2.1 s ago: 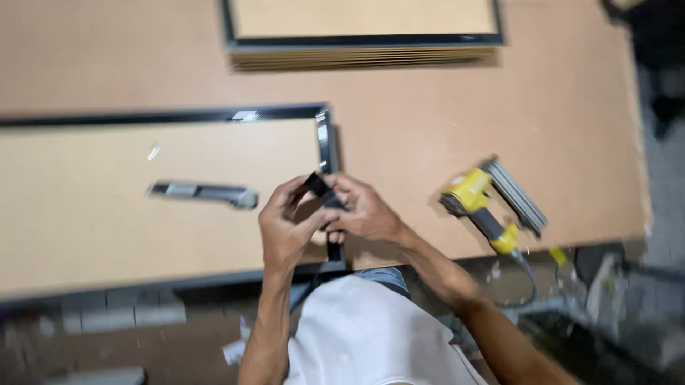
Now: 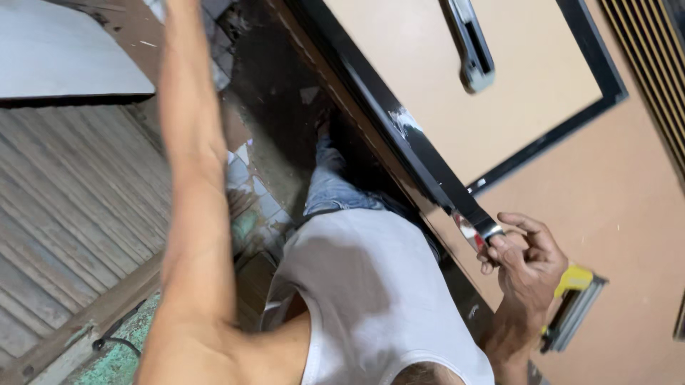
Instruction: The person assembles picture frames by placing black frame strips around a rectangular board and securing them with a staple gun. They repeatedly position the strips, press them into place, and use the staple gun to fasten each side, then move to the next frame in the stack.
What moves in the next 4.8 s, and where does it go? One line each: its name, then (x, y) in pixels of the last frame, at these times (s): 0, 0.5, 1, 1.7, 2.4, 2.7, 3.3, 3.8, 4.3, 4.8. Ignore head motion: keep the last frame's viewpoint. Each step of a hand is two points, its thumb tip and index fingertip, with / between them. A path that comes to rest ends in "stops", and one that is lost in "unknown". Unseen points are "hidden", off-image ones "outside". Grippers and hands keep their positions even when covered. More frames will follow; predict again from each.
black tape roll: (478, 232) (464, 237) (449, 229) (452, 230) (438, 220) (426, 215) (482, 259) (466, 215) (520, 241) outside
gray and black utility knife: (467, 37) (467, 37) (467, 37) (467, 37) hidden hidden hidden outside outside outside
black picture frame with tan backing: (455, 59) (455, 59) (455, 59) (455, 59) (455, 59) (455, 59) (455, 59) outside outside outside
right hand: (500, 237)/(506, 217) (476, 231)/(481, 227) (452, 220)/(455, 216) (461, 222)/(454, 215) (437, 210)/(431, 222) (431, 211)/(423, 217) (468, 254)/(467, 250) (429, 207)/(469, 205) (492, 222)/(524, 235) outside

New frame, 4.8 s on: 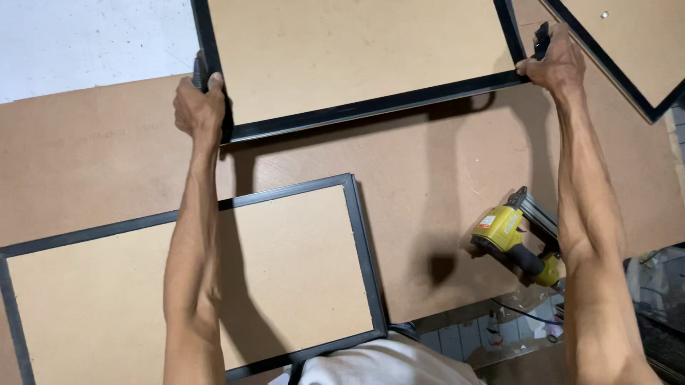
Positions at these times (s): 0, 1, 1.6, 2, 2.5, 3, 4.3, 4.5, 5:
black tape roll: (542, 41) (279, 241) (305, 193) (297, 188) (320, 183) (401, 176) (368, 179) (365, 179) (357, 180)
gray and black utility knife: (200, 71) (249, 314) (249, 314) (249, 314) (249, 314) (249, 314) (254, 314) (280, 284) (289, 274)
black picture frame with tan backing: (359, 43) (261, 100) stops
left hand: (218, 80)/(203, 87) (248, 241)/(244, 239) (32, 248)/(29, 253) (27, 246)/(15, 256) (89, 248)/(37, 248) (74, 263)/(27, 259) (279, 320)/(269, 289) (290, 290)/(273, 264) (336, 220)/(324, 185)
right hand: (520, 65)/(545, 37) (277, 262)/(263, 235) (307, 195)/(294, 164) (299, 188)/(285, 158) (328, 173)/(316, 146) (386, 176)/(387, 170) (359, 177)/(356, 178) (358, 172)/(356, 176) (351, 176)/(349, 176)

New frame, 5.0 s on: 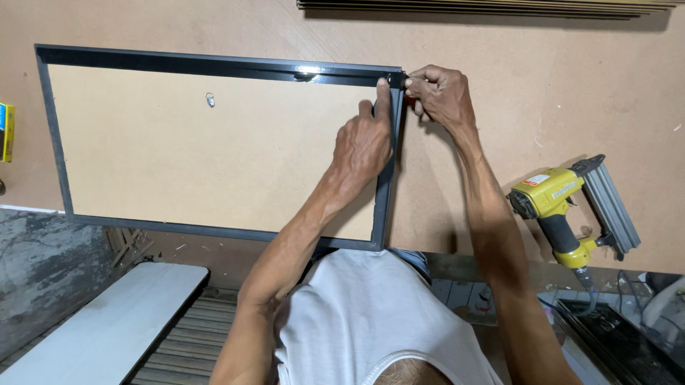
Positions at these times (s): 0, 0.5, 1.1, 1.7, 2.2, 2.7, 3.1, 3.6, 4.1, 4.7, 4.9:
black tape roll: (415, 88) (439, 142) (370, 222) (376, 219) (354, 288) (367, 267) (365, 269) (366, 266) (366, 270) (362, 267) (361, 265)
gray and black utility knife: (310, 157) (322, 145) (266, 193) (266, 193) (266, 193) (266, 193) (266, 193) (266, 193) (277, 206) (315, 243) (327, 255)
left hand: (377, 126)/(377, 79) (344, 146)/(340, 120) (391, 112)/(387, 107) (398, 77)/(382, 40) unknown
right hand: (411, 80)/(409, 81) (438, 128)/(440, 108) (363, 228)/(396, 201) (368, 235)/(398, 213) (349, 289)/(364, 278) (364, 256)/(374, 254) (366, 255)/(376, 249) (371, 254)/(365, 254) (376, 254)/(369, 259) (365, 251)/(358, 255) (364, 249)/(357, 250)

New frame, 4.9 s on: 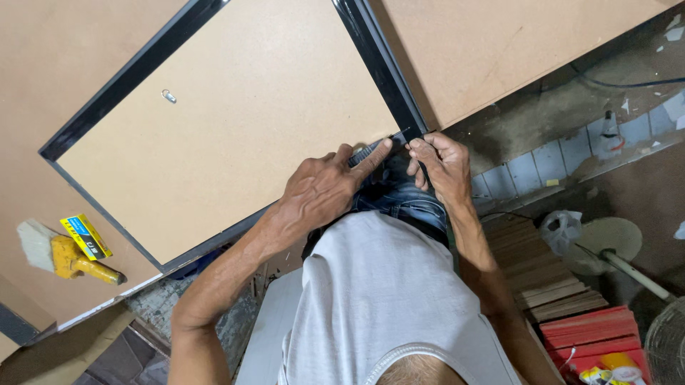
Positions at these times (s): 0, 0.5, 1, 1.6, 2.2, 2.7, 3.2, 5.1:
black tape roll: (422, 160) (482, 135) (418, 9) outside (538, 29) (427, 176) (159, 247) (226, 273)
gray and black utility knife: (362, 155) (375, 135) (349, 144) (353, 134) (174, 172) (204, 196) stops
black picture frame with tan backing: (225, 120) (225, 120) (210, 124) (215, 126) (212, 132) (228, 96) (99, 237) (99, 237)
left hand: (362, 169)/(393, 133) (386, 142)/(415, 113) (384, 149)/(384, 109) (395, 151)/(387, 107) (243, 152)/(202, 134) (124, 145)/(94, 129) (143, 212)/(127, 186) (177, 173)/(136, 147)
right hand: (414, 141)/(410, 148) (458, 134)/(468, 122) (380, 49)/outside outside (527, 13)/outside (415, 167)/(430, 139) (170, 247)/(169, 222) (232, 264)/(240, 250)

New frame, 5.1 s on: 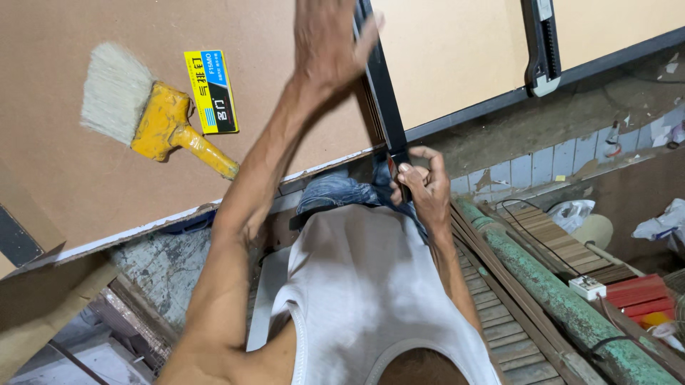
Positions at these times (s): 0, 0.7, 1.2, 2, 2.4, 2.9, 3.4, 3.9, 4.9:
black tape roll: (399, 176) (399, 173) (393, 169) (367, 147) (379, 162) (379, 162) (379, 162) (379, 162) (395, 162)
gray and black utility knife: (541, 32) (541, 32) (541, 32) (481, 61) (405, 174) (405, 174) (408, 165) (473, 155) (380, 124)
left hand: (381, 29)/outside (395, 93)/(367, 0) outside (487, 128)/(502, 112) (475, 265)/(488, 248) (381, 175)/(387, 167) (373, 176)/(379, 164) (452, 178)/(470, 152) (344, 152)/(383, 109)
right hand: (405, 167)/(411, 154) (398, 161)/(389, 160) (389, 155)/(381, 156) (362, 156)/(358, 145) (406, 187)/(396, 167) (413, 186)/(415, 181) (403, 163)/(406, 158) (456, 167)/(459, 160) (394, 150)/(387, 143)

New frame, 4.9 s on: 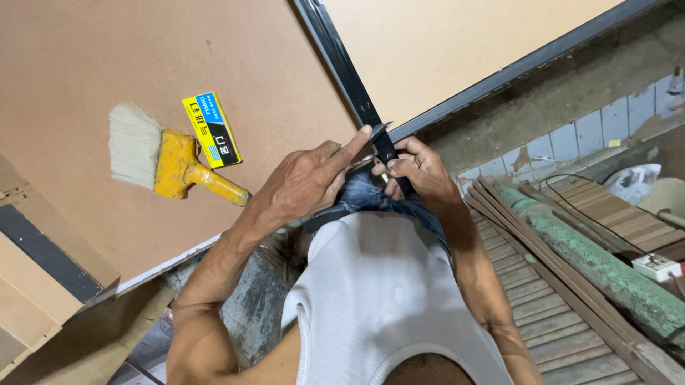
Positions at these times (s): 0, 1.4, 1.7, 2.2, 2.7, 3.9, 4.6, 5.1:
black tape roll: (394, 173) (660, 88) outside outside outside outside outside outside
gray and black utility knife: (366, 141) (305, 48) (293, 73) (345, 130) (342, 134) outside outside outside
black picture frame with tan backing: (460, 37) outside outside outside outside outside stops
left hand: (336, 174)/(365, 128) (339, 68)/(308, 51) (322, 80)/(303, 84) (387, 148)/(334, 146) (381, 151)/(336, 151) outside outside (494, 26)/(480, 34)
right hand: (392, 160)/(386, 153) outside/(671, 75) outside outside outside outside outside outside

